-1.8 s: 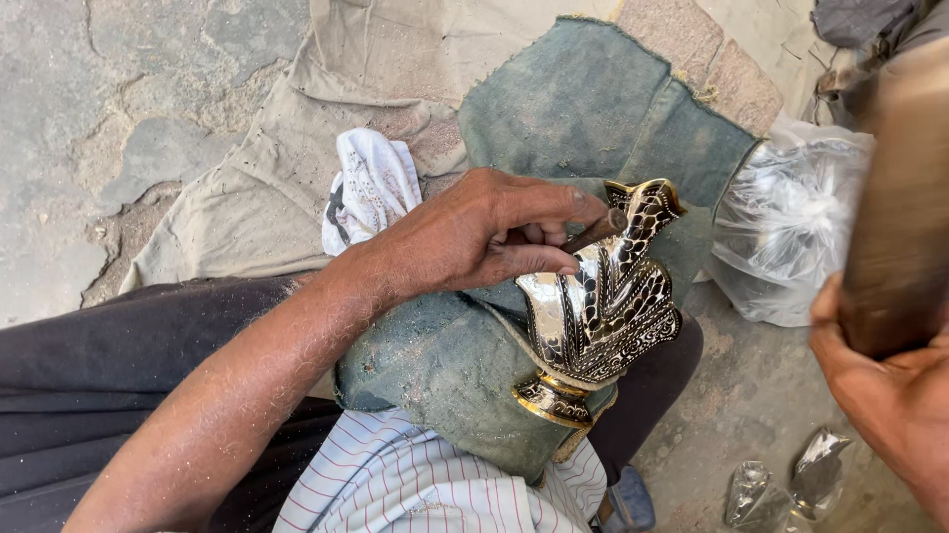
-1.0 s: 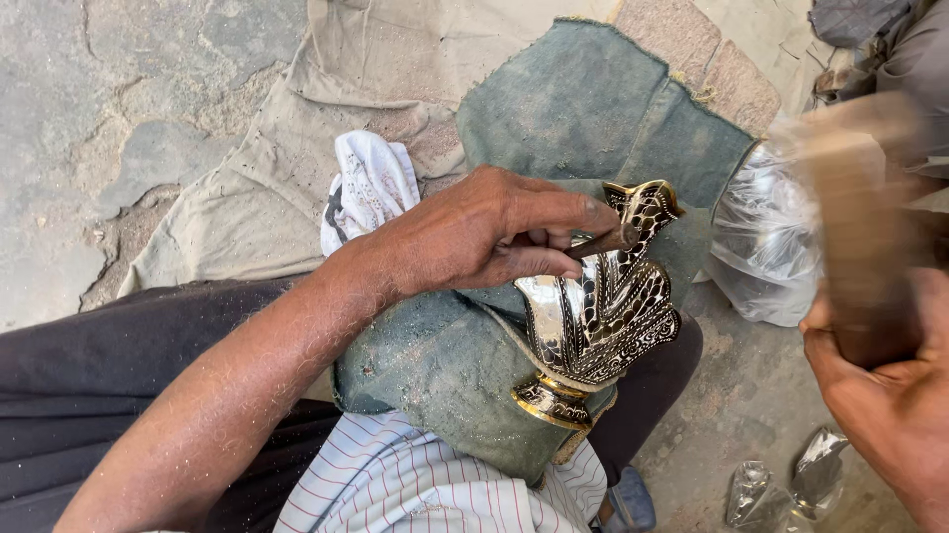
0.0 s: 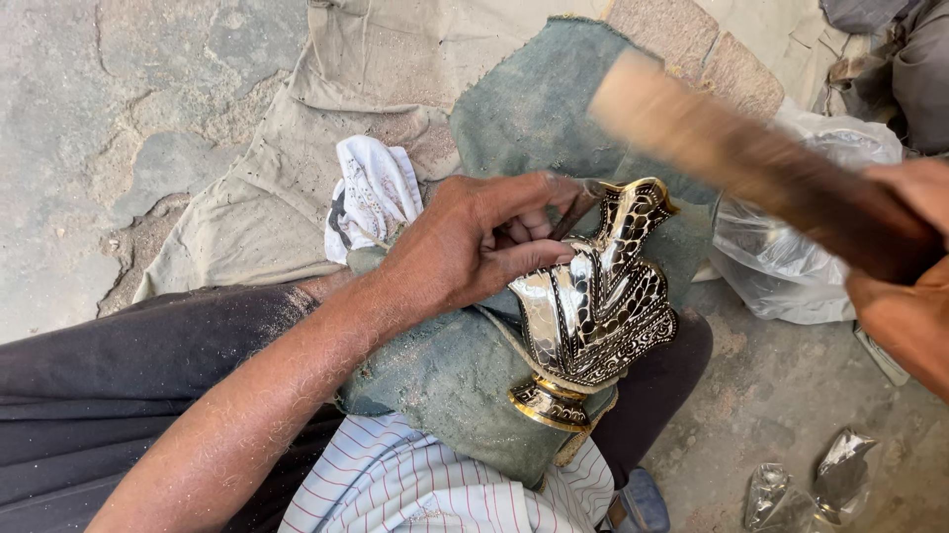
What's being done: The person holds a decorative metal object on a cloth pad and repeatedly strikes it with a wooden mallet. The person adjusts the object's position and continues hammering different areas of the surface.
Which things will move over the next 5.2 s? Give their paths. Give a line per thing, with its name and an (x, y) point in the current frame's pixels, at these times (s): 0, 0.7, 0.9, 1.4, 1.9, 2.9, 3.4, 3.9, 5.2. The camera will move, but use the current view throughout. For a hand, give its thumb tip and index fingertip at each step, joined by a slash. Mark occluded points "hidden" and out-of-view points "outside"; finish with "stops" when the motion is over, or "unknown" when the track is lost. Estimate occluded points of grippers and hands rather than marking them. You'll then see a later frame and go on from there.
wooden mallet stick: (771, 175) (774, 227) (918, 163) (935, 242) (777, 266) (906, 323) (811, 435) (932, 490) (785, 420)
small metal chisel: (574, 212) (583, 223) (586, 220) (590, 248) (582, 273) (608, 345) (633, 372) (630, 367) (618, 354)
left hand: (566, 260)/(579, 194) (572, 268)/(590, 204) (570, 267)/(591, 203) (565, 285)/(600, 227) (561, 300)/(595, 255) (585, 376)/(627, 333) (588, 390)/(657, 358) (592, 387)/(660, 348) (588, 376)/(646, 337)
right hand: (838, 256)/(835, 207) (842, 278)/(844, 237) (846, 281)/(848, 241) (846, 306)/(851, 272) (833, 331)/(849, 315) (783, 445)/(821, 428) (730, 490)/(775, 466) (791, 483)/(798, 450) (803, 486)/(830, 452)

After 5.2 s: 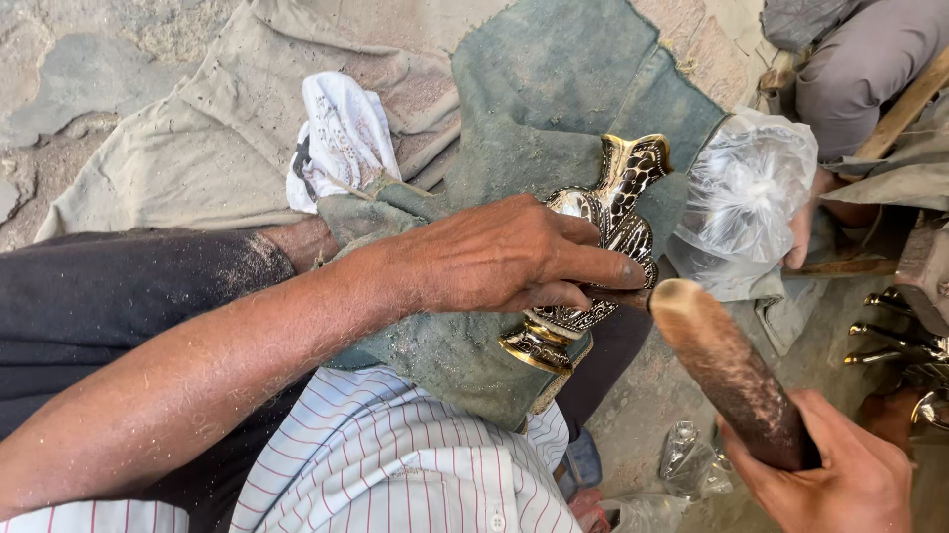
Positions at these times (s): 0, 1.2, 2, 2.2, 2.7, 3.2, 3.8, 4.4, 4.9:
wooden mallet stick: (734, 378) (865, 406) (675, 353) (740, 372) (844, 434) (839, 434) (809, 447) (803, 479) (731, 303)
small metal chisel: (620, 296) (613, 284) (621, 330) (633, 297) (617, 292) (632, 319) (607, 278) (608, 308) (513, 189)
left hand: (589, 318)/(647, 281) (588, 313)/(645, 270) (591, 318)/(647, 314) (602, 319)/(650, 279) (588, 314)/(636, 275) (588, 326)/(646, 301) (584, 307)/(628, 263) (578, 312)/(634, 294) (515, 234)/(526, 169)
right hand: (745, 435)/(771, 403) (738, 421)/(763, 415) (656, 409)/(681, 405) (658, 403)/(675, 390) (734, 416)/(773, 389) (693, 408)/(720, 409) (713, 426)/(746, 408) (740, 447)/(744, 427) (634, 338)/(658, 322)

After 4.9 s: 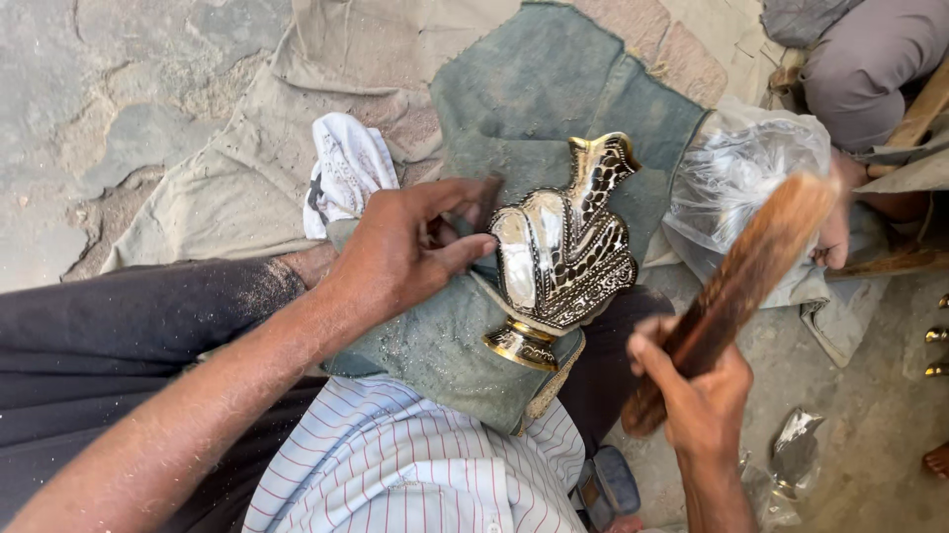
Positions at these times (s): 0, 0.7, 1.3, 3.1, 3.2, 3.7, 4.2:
wooden mallet stick: (734, 296) (732, 288) (718, 349) hidden (801, 187) (854, 215) (738, 293)
small metal chisel: (485, 207) (568, 252) (655, 307) (555, 224) (562, 223) (576, 231) (610, 252)
left hand: (492, 247)/(496, 188) (571, 282)/(590, 244) (615, 287)/(668, 290) (565, 260)/(560, 216) (565, 263)/(564, 215) (582, 271)/(591, 220) (591, 283)/(618, 233)
right hand: (639, 342)/(663, 323) (638, 342)/(669, 315) (670, 392)/(699, 381) unknown

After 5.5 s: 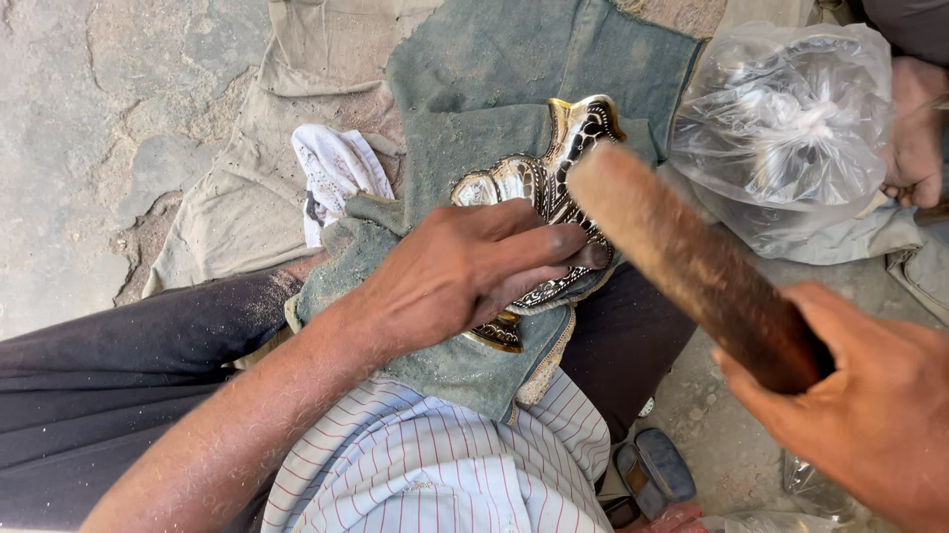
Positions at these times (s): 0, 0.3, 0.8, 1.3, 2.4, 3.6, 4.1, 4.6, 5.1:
wooden mallet stick: (700, 269) (845, 250) (846, 321) (735, 289) (864, 310) (720, 159) (788, 135) (647, 199) (660, 164)
small metal chisel: (584, 258) (543, 185) (612, 220) (605, 230) (561, 191) (561, 190) (572, 203) (574, 216) (589, 212)
engraved black and gold metal vase: (537, 230) (548, 242) (558, 232) (544, 232) stops
left hand: (566, 279)/(581, 238) (556, 238)/(551, 191) (599, 259)/(621, 207) (589, 261)/(612, 213) (565, 232)/(568, 181) (564, 232)/(563, 175) (567, 245)/(574, 185) (574, 249)/(587, 192) (578, 251)/(597, 197)
right hand: (747, 370)/(777, 351) (721, 342)/(751, 293) (735, 360)/(772, 336) (766, 357)/(778, 341) (794, 310)/(823, 283) (802, 282)/(791, 223) (776, 243)/(789, 192) (748, 261)/(759, 205) (741, 261)/(745, 204)

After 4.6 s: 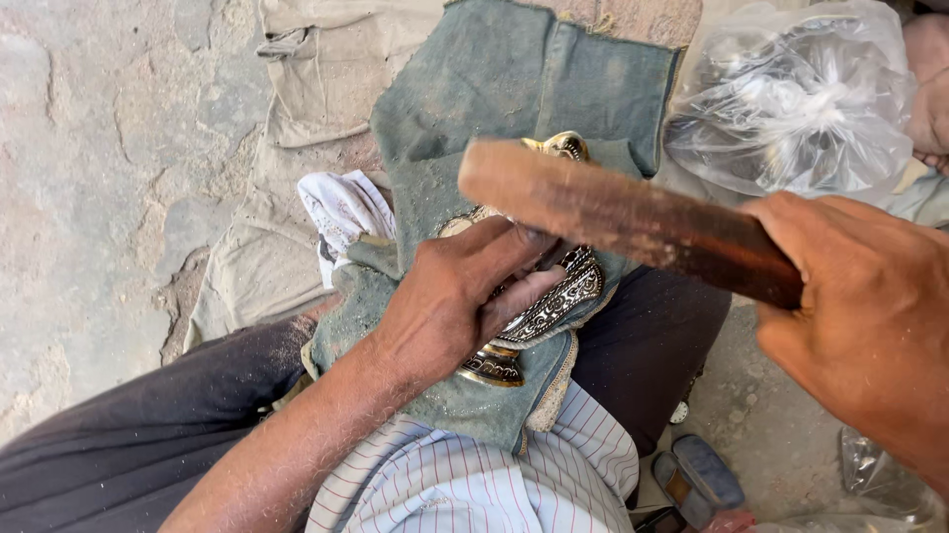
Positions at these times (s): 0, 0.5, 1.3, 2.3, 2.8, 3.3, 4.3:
wooden mallet stick: (635, 222) (645, 185) (660, 233) (808, 231) (738, 248) (694, 257) (889, 324)
small metal chisel: (555, 252) (568, 247) (582, 265) (572, 255) (584, 261) (582, 278) (594, 286)
left hand: (558, 284)/(564, 227) (560, 286)/(574, 232) (561, 299)/(580, 247) (557, 293)/(579, 237) (561, 294)/(591, 238) (564, 308)/(597, 257) (561, 310)/(611, 264)
right hand: (745, 279)/(751, 222) (738, 280)/(737, 221) (768, 316)/(766, 264) (805, 343)/(812, 291) (768, 328)/(791, 263) (748, 327)/(757, 286) (820, 381)/(843, 372)

